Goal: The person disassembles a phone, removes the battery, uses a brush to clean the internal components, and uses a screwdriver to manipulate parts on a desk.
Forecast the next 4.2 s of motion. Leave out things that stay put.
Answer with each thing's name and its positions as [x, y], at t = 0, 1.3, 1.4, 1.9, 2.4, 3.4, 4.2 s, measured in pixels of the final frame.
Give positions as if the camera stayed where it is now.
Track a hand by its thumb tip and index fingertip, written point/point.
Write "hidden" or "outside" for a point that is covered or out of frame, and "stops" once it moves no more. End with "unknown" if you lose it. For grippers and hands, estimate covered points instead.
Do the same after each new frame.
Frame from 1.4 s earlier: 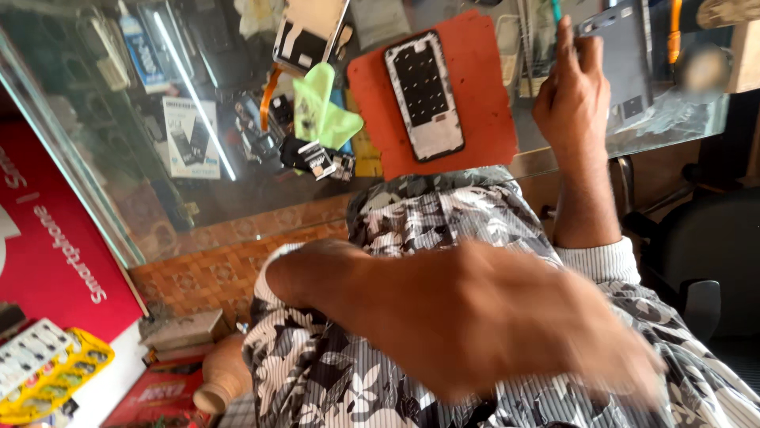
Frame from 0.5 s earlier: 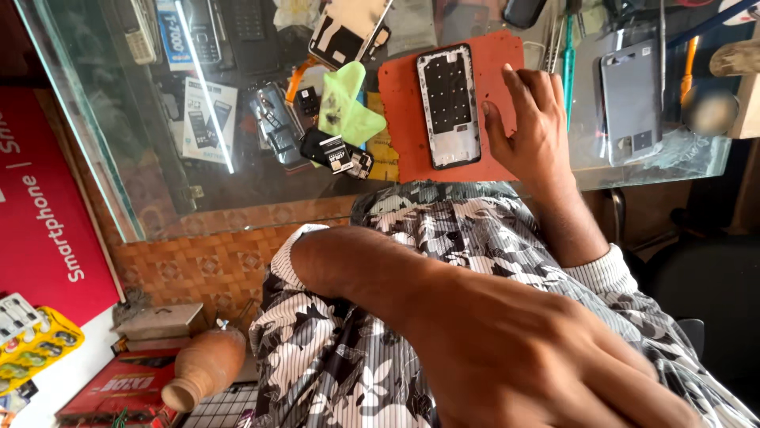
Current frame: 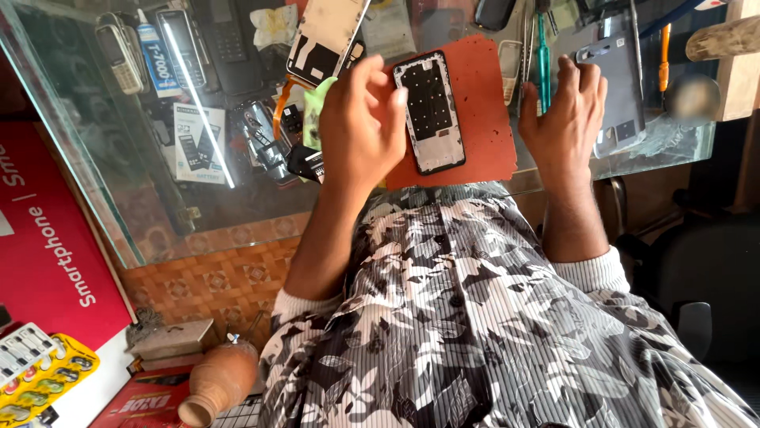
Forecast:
smartphone chassis frame: [430, 113] [434, 127] [434, 128] [420, 125] [418, 119] [425, 108] [452, 134]
teal toothbrush: [544, 62] [458, 113] [470, 102] [467, 145] [492, 207] [481, 183] [481, 115]
left hand: [403, 93]/[383, 69] [426, 84]/[419, 81] [425, 84]/[418, 83] [412, 83]/[404, 78] [411, 78]/[403, 73] [413, 72]/[408, 68] [459, 91]/[449, 95]
right hand: [536, 88]/[558, 65] [474, 127]/[461, 90] [475, 129]/[462, 92] [475, 153]/[461, 118] [516, 205]/[493, 173] [501, 198]/[491, 175] [489, 142]/[480, 104]

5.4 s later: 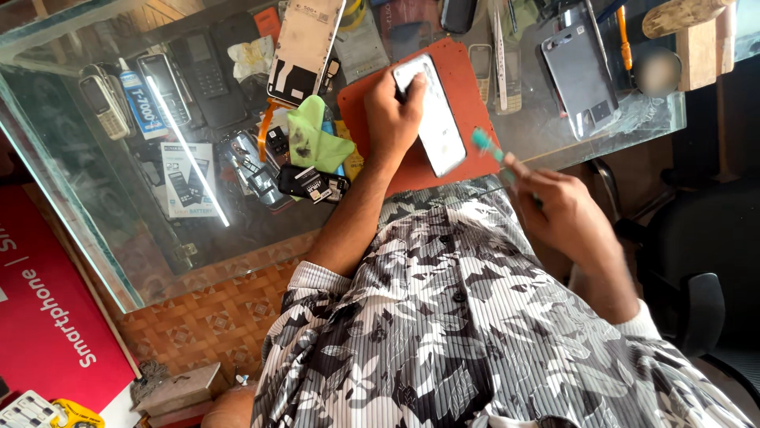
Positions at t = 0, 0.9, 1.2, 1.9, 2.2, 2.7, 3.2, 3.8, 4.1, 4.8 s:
smartphone chassis frame: [430, 117] [387, 110] [394, 102] [454, 5] [439, 11] [489, 18] stops
teal toothbrush: [506, 164] [524, 48] [538, 58] stops
small black-and-white phone battery: [312, 184] [312, 184] [312, 184] [312, 184] [307, 184] [360, 155] [510, 94] [517, 93] stops
black keypad phone: [312, 184] [312, 184] [312, 184] [312, 184] [312, 184] [312, 184] [312, 184] [343, 173] [427, 110] [417, 111]
orange precision screwdriver: [625, 39] [625, 39] [625, 39] [625, 39] [625, 39] [625, 39] [625, 39] [605, 44] [596, 46] [474, 70]
light green cloth: [315, 138] [315, 138] [315, 138] [315, 138] [315, 138] [315, 138] [315, 138] [351, 143] [331, 144] [331, 144]
left hand: [423, 76]/[420, 75] [374, 69]/[372, 65] [376, 70]/[378, 65] [286, 147]/[281, 146] [322, 195]/[293, 162] [375, 177]/[355, 131] [387, 198]/[374, 149] [377, 195]/[356, 153] [448, 134]/[436, 85] [420, 134]/[396, 83]
right hand: [516, 199]/[500, 163] [496, 80]/[507, 59] [472, 92]/[474, 68] [483, 30]/[464, 3] [463, 29]/[458, 3] [471, 91]/[472, 60] [498, 104]/[509, 77] [653, 52]/[659, 35] [575, 59]/[593, 45] [464, 83]/[495, 59]

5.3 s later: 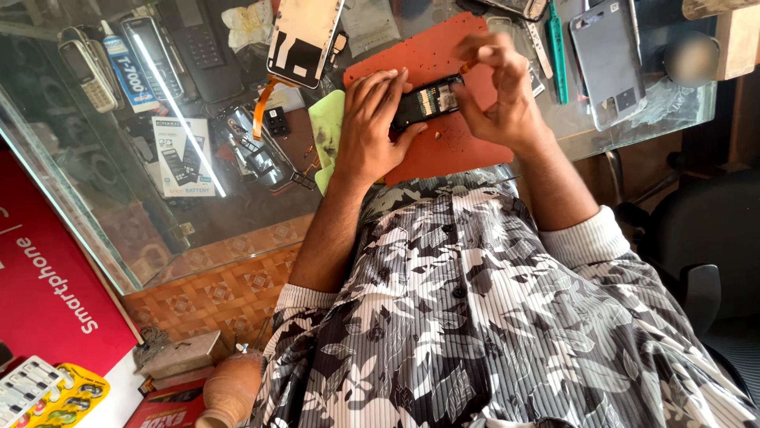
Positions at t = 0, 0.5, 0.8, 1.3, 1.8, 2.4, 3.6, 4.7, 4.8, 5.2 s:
black keypad phone: [423, 103] [422, 103] [425, 105] [427, 102] [426, 102] [436, 99] [449, 100] [440, 99] stops
orange precision screwdriver: [473, 64] [473, 62] [479, 59] [480, 64] [487, 47] [508, 79] [499, 93] [488, 93] [493, 88] [509, 76]
left hand: [425, 126]/[403, 70] [424, 126]/[403, 69] [426, 126]/[407, 69] [423, 126]/[405, 69] [424, 126]/[405, 70] [459, 120]/[448, 72] [466, 112]/[462, 77] [456, 112]/[451, 74] [457, 113]/[451, 74] [451, 132]/[419, 59]
right hand: [458, 76]/[487, 50] [466, 70]/[492, 45] [469, 72]/[499, 37] [481, 72]/[502, 39] [468, 63]/[503, 23] [494, 91]/[541, 64] [481, 107]/[516, 83] [475, 106]/[510, 80] [476, 99]/[513, 70] [493, 90]/[544, 55]

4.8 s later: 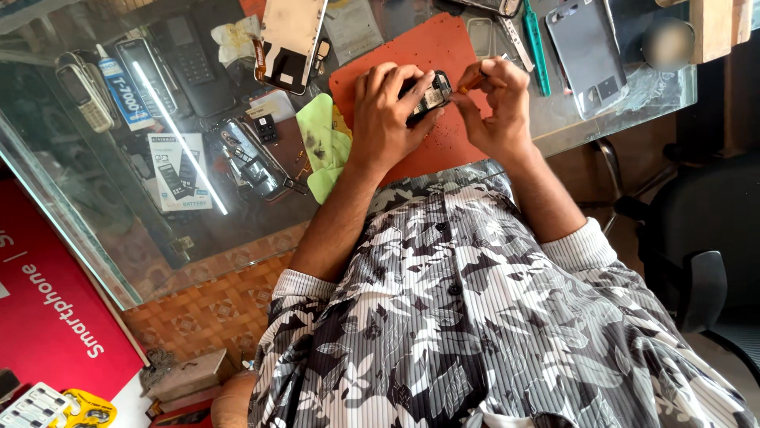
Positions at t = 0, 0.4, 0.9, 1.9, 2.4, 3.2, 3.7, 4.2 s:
black keypad phone: [420, 99] [417, 99] [411, 100] [410, 107] [413, 110] [417, 115] [416, 111] [403, 105]
orange precision screwdriver: [470, 86] [484, 73] [459, 81] [412, 85] [389, 101] [387, 125] [384, 98] [383, 83]
left hand: [439, 112]/[430, 74] [433, 130]/[396, 61] [406, 132]/[361, 67] [399, 135]/[352, 72] [396, 137]/[358, 78] [392, 149]/[359, 97] [399, 138]/[355, 73] [397, 134]/[345, 66]
right hand: [456, 97]/[486, 66] [471, 87]/[515, 50] [454, 88]/[491, 67] [409, 96]/[429, 71] [394, 112]/[392, 101] [382, 133]/[370, 109] [393, 108]/[387, 90] [383, 94]/[383, 67]

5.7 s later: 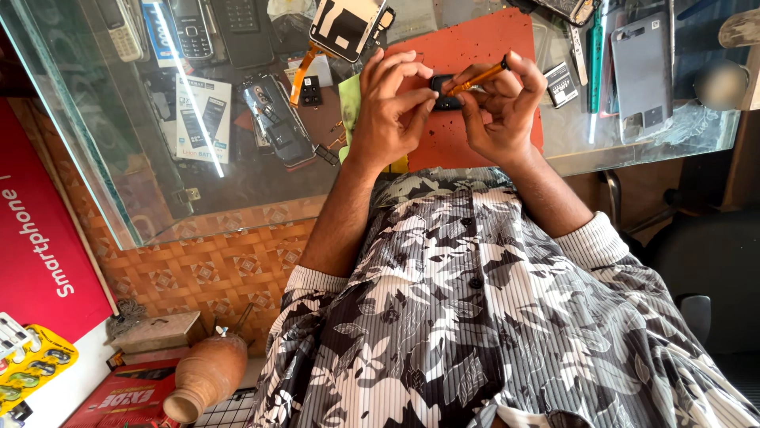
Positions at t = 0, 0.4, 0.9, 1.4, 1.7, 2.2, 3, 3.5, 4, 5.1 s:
orange precision screwdriver: [477, 78] [449, 103] [432, 121] [438, 113] [435, 113] [433, 114] [445, 91] [486, 61] [531, 53] [513, 72]
left hand: [431, 101]/[434, 98] [430, 97]/[436, 90] [433, 104]/[436, 88] [432, 103]/[436, 94] [433, 101]/[435, 94] [429, 102]/[433, 96] [427, 95]/[431, 88] [436, 98]/[441, 89] [420, 78]/[419, 73] [462, 114]/[465, 81]
right hand: [462, 97]/[504, 61] [444, 111]/[462, 90] [437, 125]/[432, 120] [433, 123]/[444, 107] [436, 122]/[446, 103] [441, 121]/[447, 106] [441, 105]/[460, 76] [470, 77]/[516, 33] [512, 91]/[534, 35] [531, 82]/[526, 61]

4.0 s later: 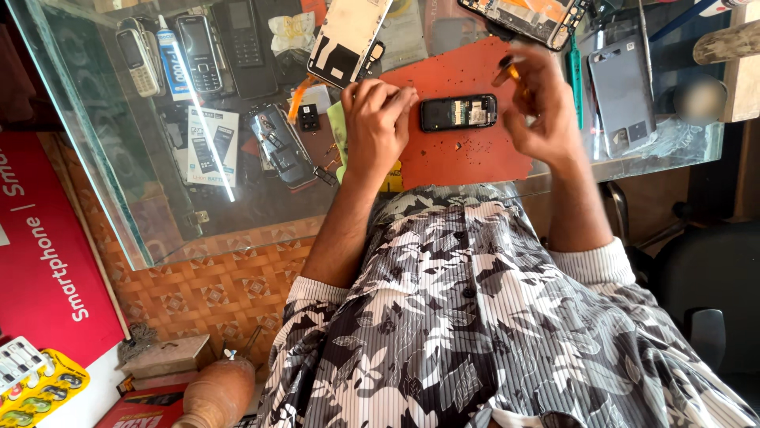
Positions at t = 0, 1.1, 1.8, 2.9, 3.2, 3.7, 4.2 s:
black keypad phone: [458, 113] [459, 106] [419, 104] [354, 101] [355, 98] [358, 99] [449, 149]
orange precision screwdriver: [514, 74] [499, 91] [509, 101] [397, 94] [423, 84] [418, 92] [524, 82]
left hand: [413, 99]/[411, 95] [454, 131]/[455, 101] [410, 119]/[405, 96] [335, 120]/[344, 97] [340, 120]/[344, 97] [345, 122]/[343, 97] [448, 167]/[440, 120]
right hand: [499, 109]/[516, 57] [516, 99]/[510, 81] [505, 107]/[505, 91] [408, 102]/[402, 91] [429, 95]/[422, 87] [426, 103]/[414, 92] [528, 97]/[533, 77]

